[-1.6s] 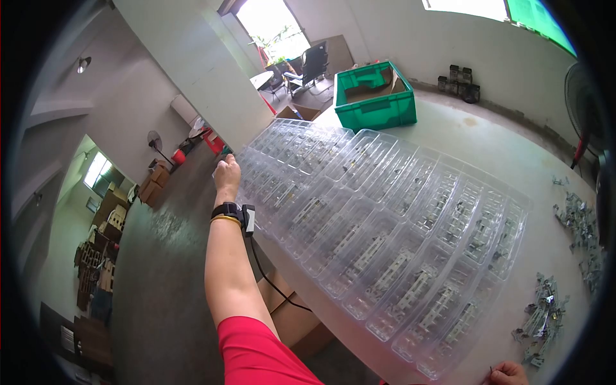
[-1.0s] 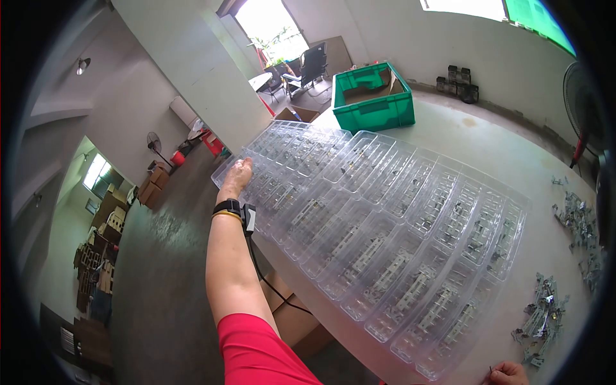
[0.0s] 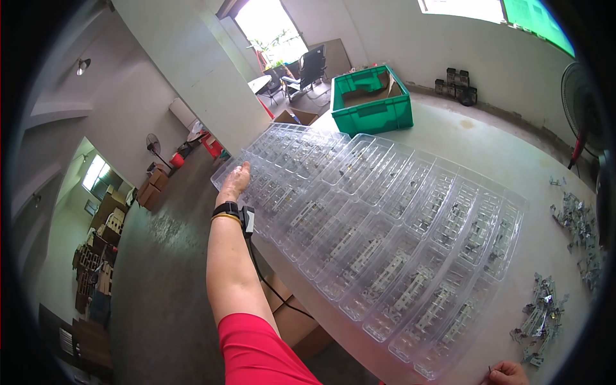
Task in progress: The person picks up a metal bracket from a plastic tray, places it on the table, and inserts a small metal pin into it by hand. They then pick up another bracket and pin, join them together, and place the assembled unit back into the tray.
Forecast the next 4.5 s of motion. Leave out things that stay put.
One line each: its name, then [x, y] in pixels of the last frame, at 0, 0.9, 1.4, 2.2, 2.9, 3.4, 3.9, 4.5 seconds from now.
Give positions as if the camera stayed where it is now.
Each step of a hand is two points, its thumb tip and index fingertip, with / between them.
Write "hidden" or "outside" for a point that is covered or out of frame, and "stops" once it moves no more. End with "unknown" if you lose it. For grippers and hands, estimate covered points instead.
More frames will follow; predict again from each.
left hand: [245, 160]/[242, 169] [241, 160]/[241, 166] [244, 161]/[244, 169] [248, 162]/[247, 173] [245, 164]/[241, 171] [251, 181]/[253, 186] [257, 191]/[256, 190] [266, 202]/[259, 191]

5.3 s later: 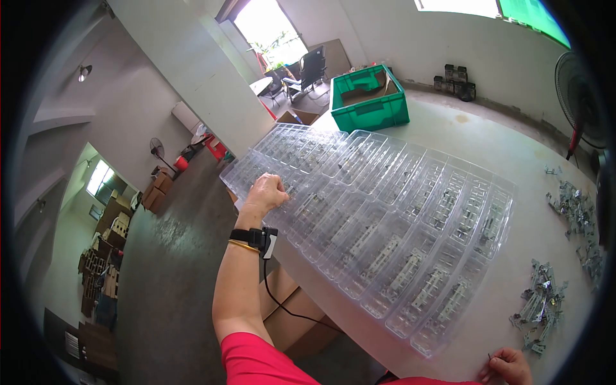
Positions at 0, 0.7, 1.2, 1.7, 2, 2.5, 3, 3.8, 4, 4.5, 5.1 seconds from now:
small metal pin: [489, 356] [489, 357] [488, 359] [487, 361] [486, 366] [483, 379] [484, 383] outside outside stops
left hand: [285, 198]/[279, 193] [302, 193]/[296, 190] [303, 194]/[296, 190] [305, 195]/[297, 194] [426, 309]/[407, 309] outside [476, 375]/outside unknown
right hand: [492, 359]/[489, 363] [492, 362]/[488, 365] [492, 364]/[489, 367] [490, 366]/[486, 368] [489, 371]/[485, 372] [487, 383]/[482, 384] outside outside outside outside outside

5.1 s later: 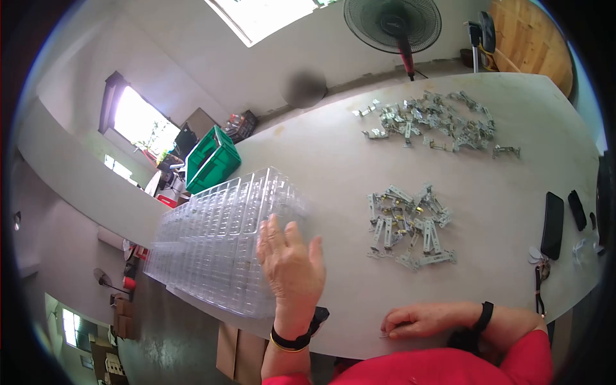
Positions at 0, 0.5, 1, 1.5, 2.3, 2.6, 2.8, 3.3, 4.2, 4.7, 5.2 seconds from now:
metal bracket with brass fitting: hidden [380, 226] [394, 214] [386, 216] [384, 218] [384, 222] [385, 221] [388, 226] [385, 225] [387, 227] [382, 224]
small metal pin: [384, 336] [386, 337] [386, 336] [383, 333] [383, 333] [383, 333] [382, 331] [402, 211] hidden hidden [395, 212]
left hand: [310, 240]/[287, 227] [381, 241]/[370, 226] [392, 226]/[385, 227] [383, 228]/[378, 226] [385, 222]/[382, 219] [378, 218]/[386, 220] [378, 219]/[387, 221] [377, 223]/[390, 225] [376, 222]/[389, 225] [378, 223]/[391, 226] [374, 220]/[386, 223]
right hand: [393, 337]/[389, 336] [394, 337]/[391, 336] [394, 335]/[393, 337] [392, 333]/[390, 335] [392, 332]/[392, 334] [391, 332]/[390, 334] [390, 330]/[391, 334] [411, 216]/[409, 218] [359, 360]/[351, 349] [367, 341]/[361, 332] [400, 229]/[397, 225]

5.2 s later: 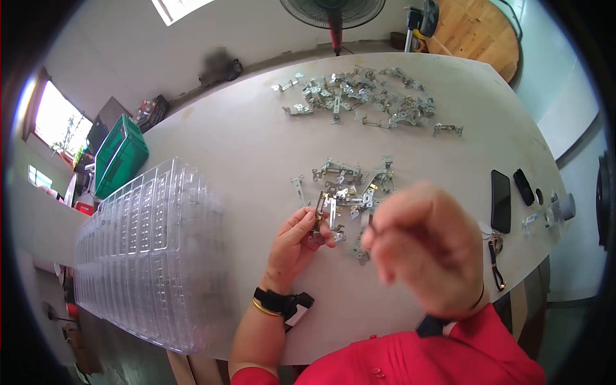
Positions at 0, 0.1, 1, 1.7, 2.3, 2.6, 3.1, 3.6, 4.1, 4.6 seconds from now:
metal bracket with brass fitting: [319, 216] [319, 217] [321, 226] [311, 222] [314, 225] [317, 222] [324, 224] [314, 225] stops
small metal pin: [371, 221] [361, 193] [320, 214] [328, 202] [326, 210] [327, 211] [327, 213] [336, 190] [328, 205] [332, 210]
left hand: [308, 211]/[323, 213] [307, 212]/[323, 214] [313, 218]/[333, 220] [305, 209]/[322, 222] [309, 211]/[325, 225] [312, 213]/[325, 224] [326, 220]/[332, 231] [308, 212]/[326, 225] [299, 211]/[321, 222] [304, 213]/[322, 225]
right hand: [383, 246]/[376, 239] [374, 211]/[369, 206] [337, 214]/[337, 214] [343, 206]/[347, 204] [340, 211]/[345, 210] [341, 211]/[345, 208] [338, 218]/[342, 214] [344, 198]/[348, 198] [341, 209]/[347, 209] [343, 210]/[354, 211]

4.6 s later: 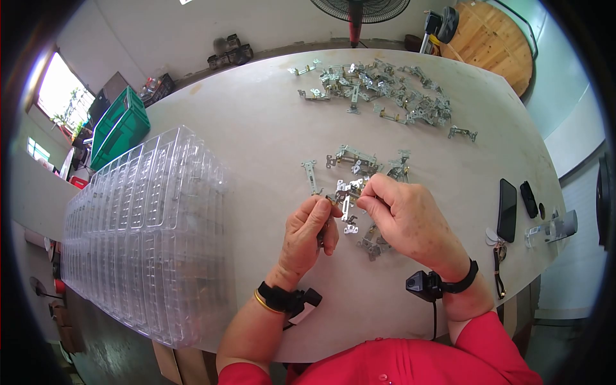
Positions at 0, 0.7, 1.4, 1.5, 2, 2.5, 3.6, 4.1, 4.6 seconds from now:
metal bracket with brass fitting: [327, 214] [329, 216] [335, 221] [336, 222] [340, 221] [338, 218] [394, 183] [384, 195] [385, 193]
left hand: [320, 199]/[337, 214] [322, 202]/[339, 218] [328, 206]/[343, 220] [332, 208]/[346, 222] [333, 208]/[348, 223] [330, 201]/[345, 218] [415, 307]/[447, 255] [430, 367]/[453, 323] outside/[467, 373]
right hand: [365, 198]/[376, 200] [368, 201]/[378, 202] [369, 204]/[378, 203] [369, 206]/[377, 203] [368, 208]/[364, 191] [382, 200]/[383, 198] [428, 173]/[423, 174] [418, 183]/[412, 183] [416, 183]/[412, 183]

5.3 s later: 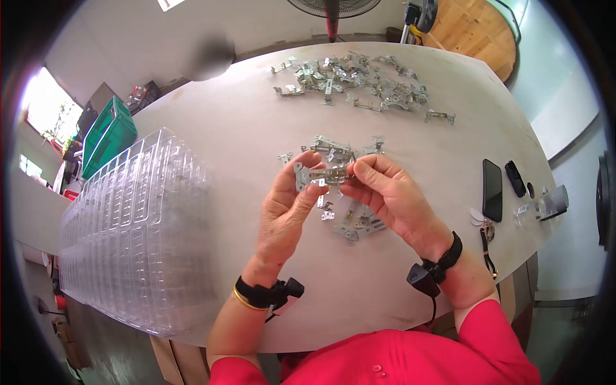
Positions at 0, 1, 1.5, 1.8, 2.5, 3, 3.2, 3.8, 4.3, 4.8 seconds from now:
metal bracket with brass fitting: [322, 175] [311, 201] [311, 208] [314, 207] [312, 208] [315, 207] [313, 209] [323, 208] [329, 219] [315, 209]
small metal pin: [352, 158] [326, 171] [324, 180] [325, 180] [326, 185] [328, 188] [331, 191] hidden hidden [334, 180]
left hand: [311, 183]/[309, 153] [300, 186]/[318, 182] [306, 190]/[320, 184] [308, 193]/[321, 185] [311, 195]/[319, 185] [314, 197]/[320, 187] [314, 198]/[320, 186] [324, 208]/[326, 195] [334, 215]/[336, 206] [304, 191]/[322, 187]
right hand: [364, 162]/[353, 166] [343, 177]/[342, 171] [344, 186]/[343, 182] [344, 186]/[344, 185] [342, 196]/[338, 178] [343, 200]/[338, 183] [344, 201]/[340, 185] [346, 199]/[343, 186] [345, 195]/[347, 192] [348, 186]/[349, 184]

